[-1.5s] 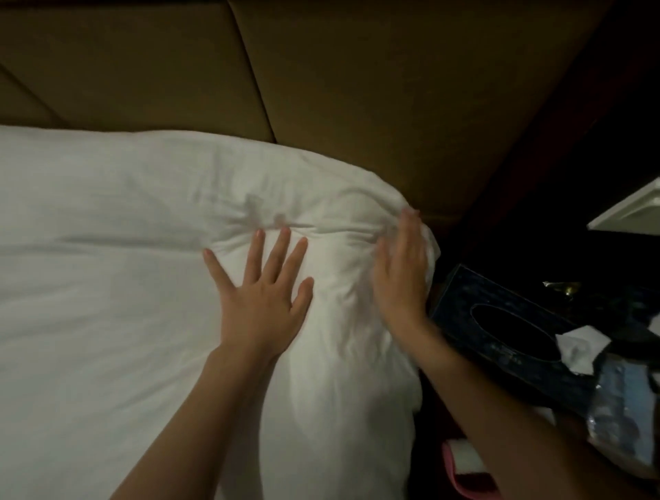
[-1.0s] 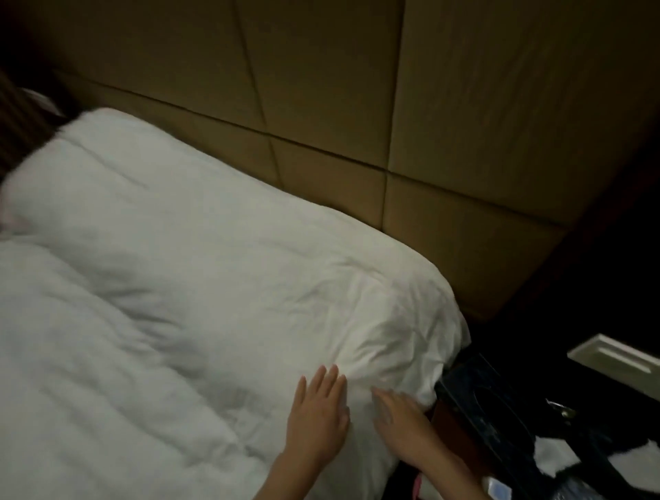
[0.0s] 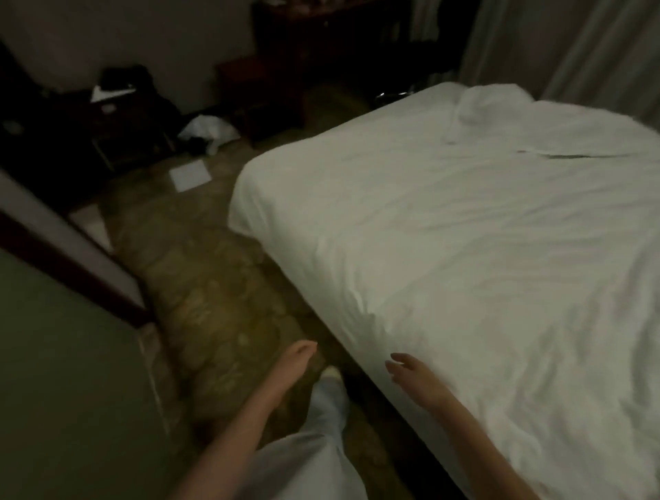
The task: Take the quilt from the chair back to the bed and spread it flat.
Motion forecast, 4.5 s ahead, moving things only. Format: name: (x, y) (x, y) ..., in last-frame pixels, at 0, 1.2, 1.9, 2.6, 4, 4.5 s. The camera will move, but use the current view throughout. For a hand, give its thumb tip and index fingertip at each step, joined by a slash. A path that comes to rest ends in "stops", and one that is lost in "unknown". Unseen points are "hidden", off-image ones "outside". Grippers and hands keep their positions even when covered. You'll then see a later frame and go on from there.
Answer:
left hand: (315, 347)/(321, 346) (183, 187)/(191, 191) (175, 112)/(181, 118) (261, 60)/(262, 60) (418, 29)/(418, 30) (492, 24)/(489, 28)
right hand: (384, 363)/(388, 355) (248, 184)/(245, 191) (229, 113)/(225, 117) (296, 70)/(294, 75) (451, 36)/(448, 39) (477, 42)/(475, 45)

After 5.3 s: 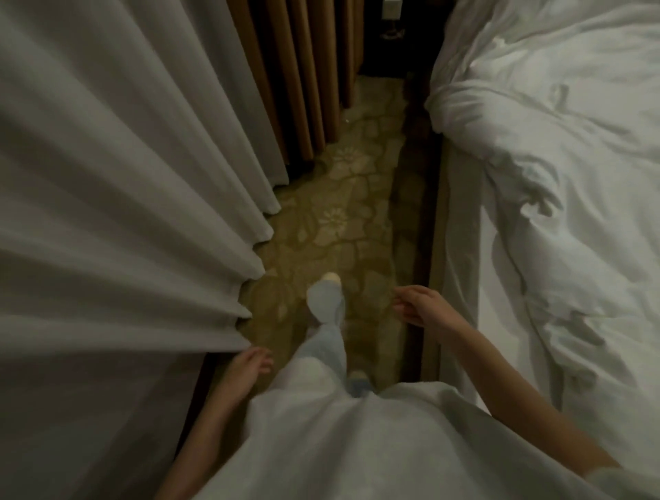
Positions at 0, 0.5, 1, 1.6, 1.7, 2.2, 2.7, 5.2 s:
white quilt: (588, 186) (588, 186) (588, 186) (588, 186) (588, 186) (588, 97) (542, 176) outside
left hand: (264, 355)/(272, 358) (325, 138)/(330, 143) (387, 44)/(393, 46) outside outside (488, 95)/(493, 106) (411, 132)/(411, 144) outside
right hand: (400, 292)/(391, 294) (418, 179)/(412, 182) (480, 53)/(474, 55) outside (523, 16)/(519, 26) (539, 134)/(540, 133) (400, 165)/(397, 172) outside

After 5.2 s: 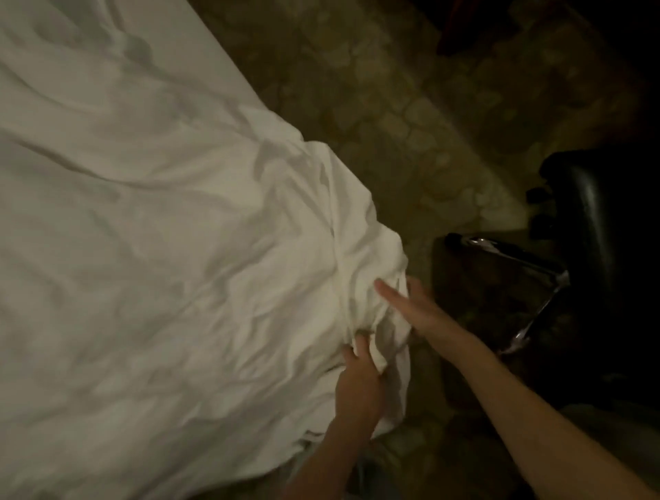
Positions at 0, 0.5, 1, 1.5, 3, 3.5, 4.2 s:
white quilt: (165, 268) (229, 198) (68, 170) (32, 85) outside outside outside
left hand: (381, 365)/(365, 324) (429, 310)/(423, 317) (263, 152)/(205, 153) (251, 135)/(249, 147) outside outside outside
right hand: (363, 281)/(387, 277) (443, 279)/(445, 286) (252, 109)/(255, 96) (157, 63)/(155, 49) outside outside outside

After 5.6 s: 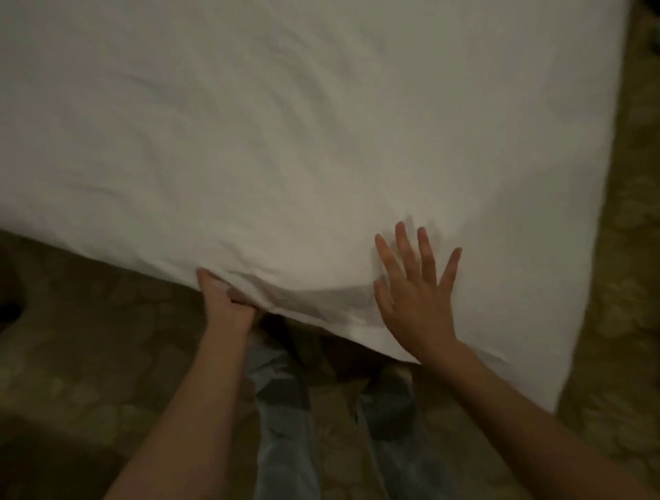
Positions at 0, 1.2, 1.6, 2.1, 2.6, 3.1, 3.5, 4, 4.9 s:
white quilt: (330, 134) outside outside outside outside outside (260, 5) stops
left hand: (204, 261)/(232, 256) outside outside outside outside outside outside outside outside
right hand: (379, 280)/(384, 237) outside outside outside outside outside outside outside outside

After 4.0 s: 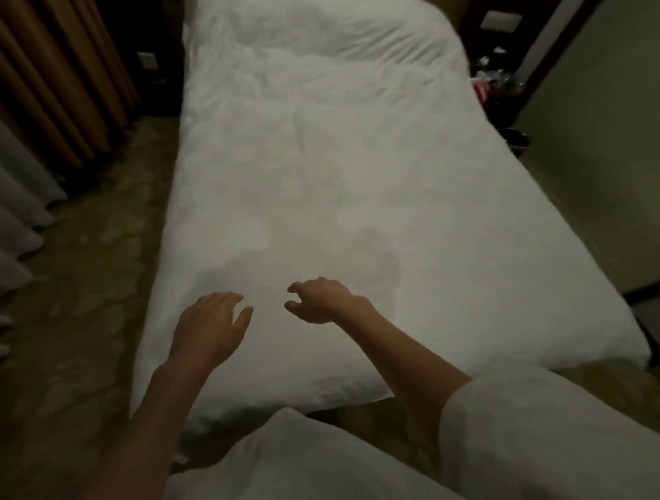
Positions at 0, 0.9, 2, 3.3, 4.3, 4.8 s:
left hand: (248, 305)/(239, 292) (174, 396)/(174, 387) outside outside (110, 36)/(115, 40) (172, 4)/(172, 3)
right hand: (286, 301)/(291, 284) (236, 398)/(245, 395) (18, 412)/(29, 416) (50, 186)/(40, 189) (145, 55)/(141, 60) (198, 15)/(198, 23)

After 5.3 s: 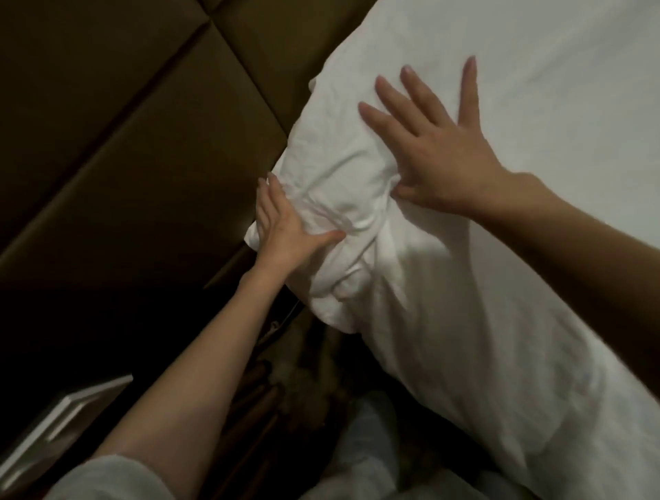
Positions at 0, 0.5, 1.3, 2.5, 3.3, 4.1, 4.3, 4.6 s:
white quilt: (536, 247) (460, 242) (478, 254) (504, 167) outside outside outside outside
left hand: (347, 229)/(270, 174) (334, 242)/(324, 229) (346, 277)/(322, 258) (305, 339)/(243, 273) (298, 385)/(289, 347) outside outside outside
right hand: (384, 188)/(368, 104) (345, 222)/(307, 173) (391, 205)/(357, 190) (266, 216)/(259, 207) (455, 186)/(456, 191) outside outside outside

